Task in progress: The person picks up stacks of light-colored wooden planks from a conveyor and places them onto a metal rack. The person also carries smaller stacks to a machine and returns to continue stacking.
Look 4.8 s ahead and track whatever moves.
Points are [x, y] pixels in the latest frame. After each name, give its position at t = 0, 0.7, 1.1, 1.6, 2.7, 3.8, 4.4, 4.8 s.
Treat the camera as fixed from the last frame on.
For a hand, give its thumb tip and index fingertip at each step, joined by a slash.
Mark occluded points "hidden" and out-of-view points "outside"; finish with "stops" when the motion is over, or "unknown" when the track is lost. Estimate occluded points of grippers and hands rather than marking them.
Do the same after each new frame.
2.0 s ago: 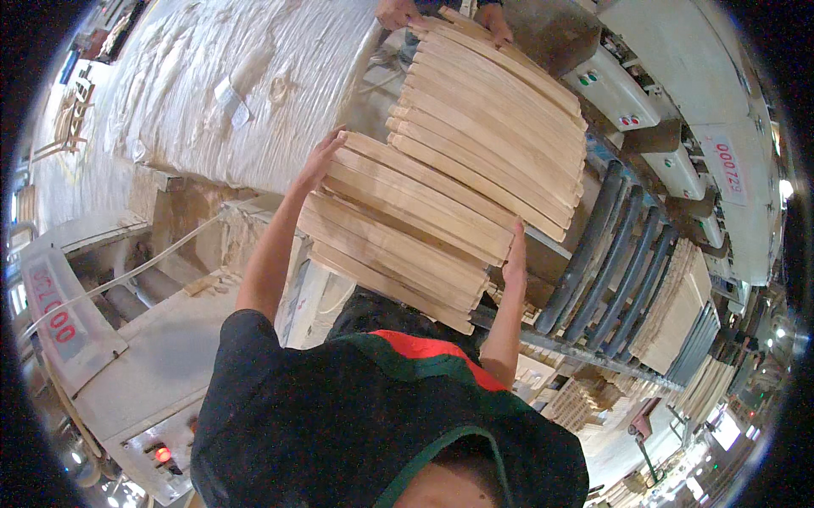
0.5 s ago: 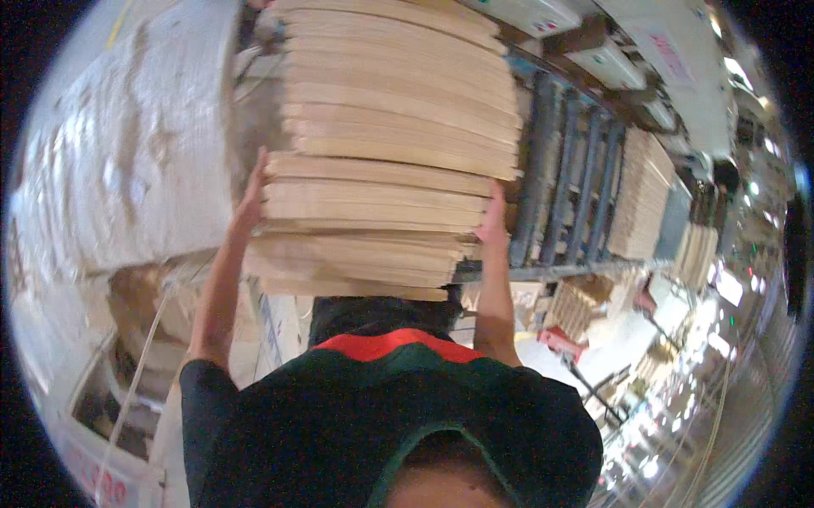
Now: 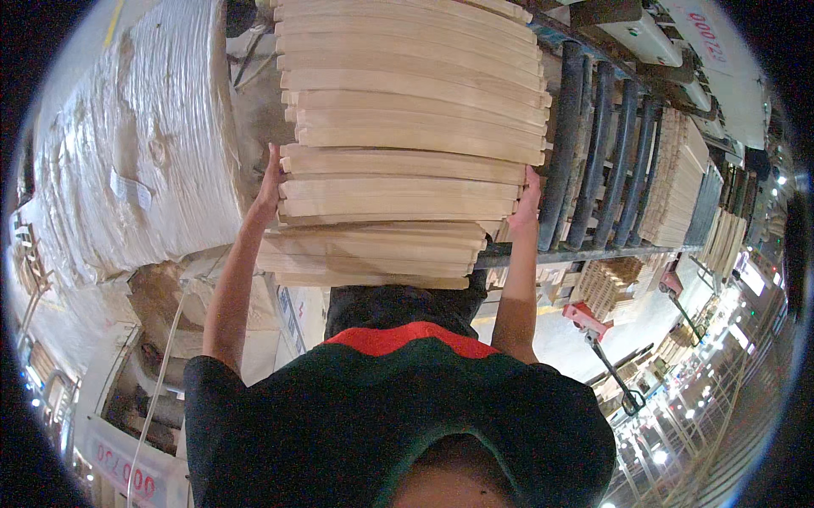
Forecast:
bundle of light wooden planks: [401, 184] [406, 169] stops
bundle of light wooden planks: [371, 248] [370, 247] [388, 243] [385, 234] [401, 217] stops
small bundle of light wooden planks: [369, 278] [369, 278] [369, 278] [369, 278] [387, 268] [395, 259] [408, 261] [408, 261]
left hand: [272, 145]/[295, 147] [247, 220]/[273, 220] [264, 215]/[292, 211] [258, 205]/[287, 202] [279, 244]/[288, 249] [275, 237]/[288, 223] [310, 228]/[259, 215] [375, 205]/[350, 164]
right hand: [534, 167]/[515, 162] [490, 232]/[477, 223] [504, 216]/[490, 212] [501, 200]/[486, 199] [493, 255]/[476, 249] [476, 265]/[489, 246] [467, 252]/[478, 230] [488, 250]/[488, 243]

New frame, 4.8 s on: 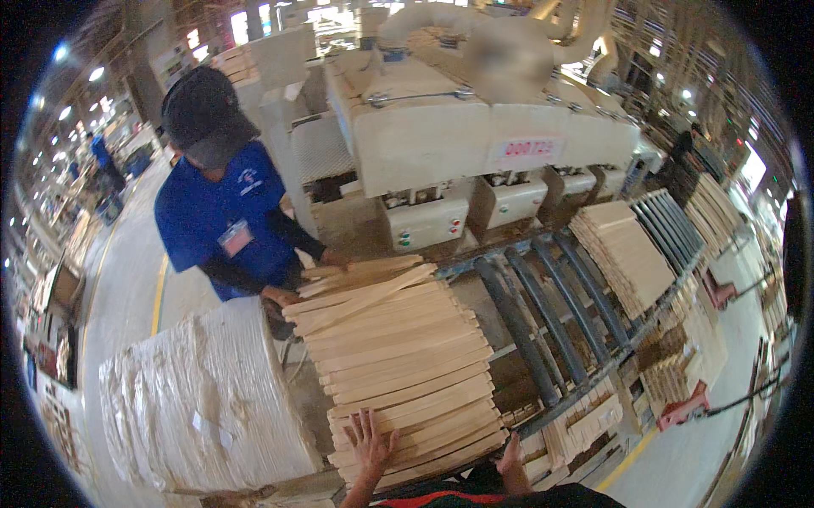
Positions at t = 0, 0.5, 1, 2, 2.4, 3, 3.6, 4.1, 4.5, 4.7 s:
left hand: [397, 434]/[369, 412] [394, 417]/[370, 400] [405, 372]/[383, 358] [406, 378]/[386, 362] [400, 377]/[388, 365] [416, 371]/[395, 357] [418, 373]/[397, 359] [420, 380]/[405, 364] [401, 420]/[398, 412] [408, 426]/[406, 418]
right hand: [510, 434]/[514, 432] [458, 427]/[471, 414] [382, 466]/[374, 453] [394, 451]/[386, 442] [395, 454]/[382, 443] [413, 446]/[396, 441] [410, 442]/[395, 431] [445, 410]/[440, 386] [442, 411]/[452, 380] [424, 415]/[447, 391]

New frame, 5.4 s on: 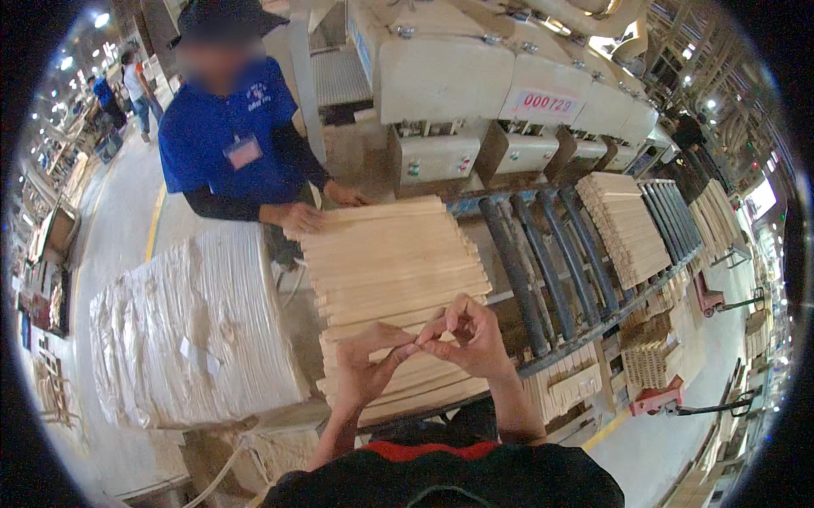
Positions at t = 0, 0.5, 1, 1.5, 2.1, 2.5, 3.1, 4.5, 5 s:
left hand: [412, 347]/[411, 336] [399, 349]/[399, 342] [429, 350]/[434, 338] [479, 377]/[481, 371] [537, 452]/[541, 448] [500, 477]/[495, 469] outside unknown
right hand: [426, 346]/[452, 327] [423, 350]/[443, 344] [452, 380]/[458, 375] [488, 416]/[497, 403] [536, 479]/[549, 469] [509, 476]/[515, 469] outside unknown

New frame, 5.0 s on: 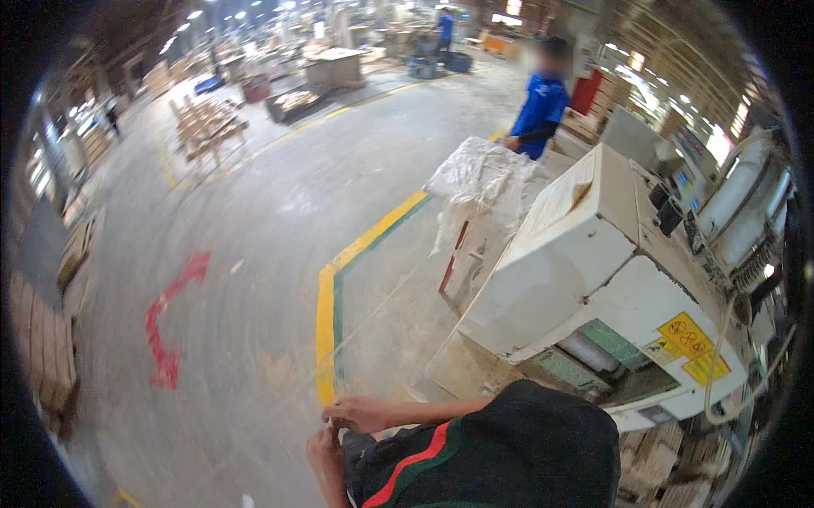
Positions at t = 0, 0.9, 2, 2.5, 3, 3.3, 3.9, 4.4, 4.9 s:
left hand: [334, 433]/[334, 432] [294, 192]/[293, 194] [340, 118]/[341, 118] [387, 96]/[389, 96] [424, 91]/[426, 92] [453, 85]/[455, 86] [495, 102]/[495, 102] [543, 114]/[542, 114] [575, 124]/[571, 123]
right hand: [339, 423]/[327, 419] [298, 195]/[297, 190] [343, 119]/[344, 116] [390, 92]/[392, 91] [427, 88]/[428, 88] [456, 80]/[458, 79] [467, 151]/[467, 154] [512, 150]/[517, 149] [544, 155]/[550, 155]

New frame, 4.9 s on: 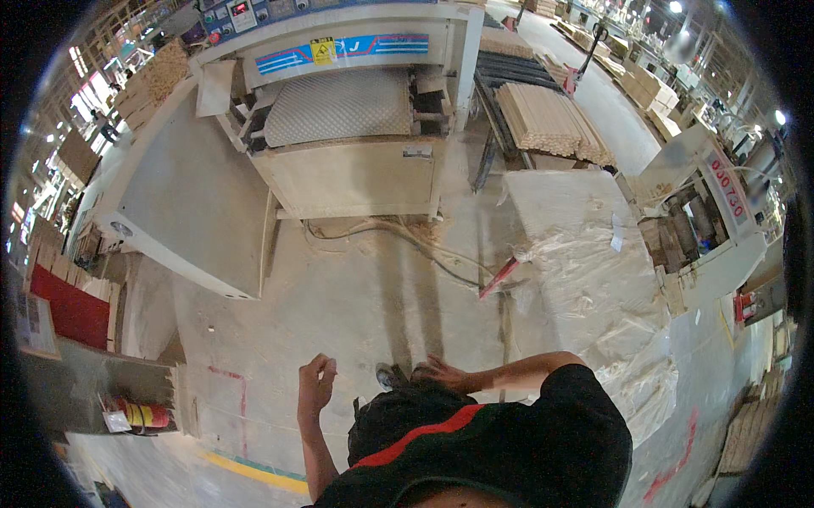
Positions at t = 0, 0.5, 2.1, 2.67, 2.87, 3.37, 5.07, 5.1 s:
dark smartphone: hidden hidden [502, 222] [497, 208] [500, 206] [492, 211] hidden hidden
left hand: [331, 360]/[328, 372] [377, 266]/[381, 265] [487, 183]/[486, 186] [493, 173]/[492, 176] [494, 176]/[493, 178] [503, 180]/[496, 186] [523, 116]/[511, 110] [523, 115]/[512, 109]
right hand: [431, 393]/[414, 382] [467, 313]/[461, 304] [510, 217]/[515, 232] [508, 203]/[504, 213] [505, 202]/[500, 211] [498, 209]/[488, 202] [574, 202]/[588, 209] [574, 202]/[588, 209]

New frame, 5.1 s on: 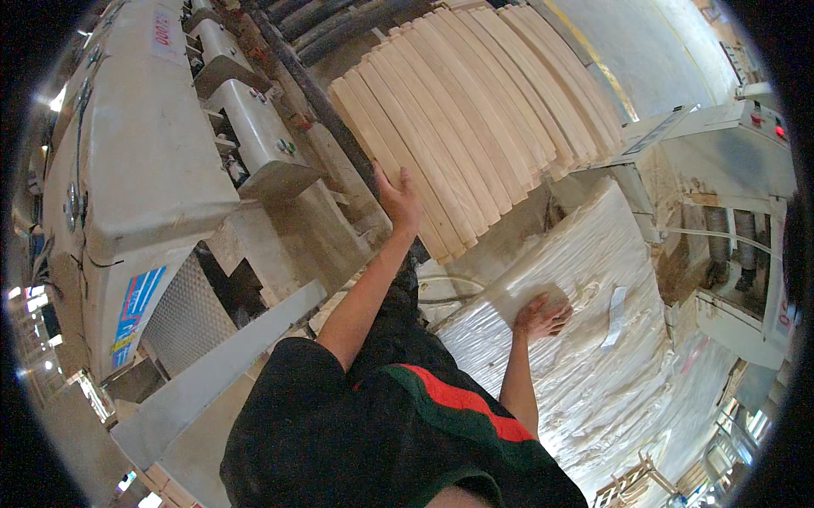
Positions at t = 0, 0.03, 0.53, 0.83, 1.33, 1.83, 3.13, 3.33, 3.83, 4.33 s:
single light wooden plank: [385, 175] [385, 175] [385, 175] [385, 175] [385, 175] [385, 175] [385, 175] [381, 167] [369, 171] [326, 161]
left hand: [404, 168]/[374, 160] [405, 167]/[375, 159] [393, 169]/[374, 159] [404, 173]/[376, 158] [390, 166]/[369, 157] [374, 143]/[357, 139] [406, 153]/[358, 146] [404, 156]/[367, 149] [381, 158]/[350, 151] [339, 181]/[308, 130]

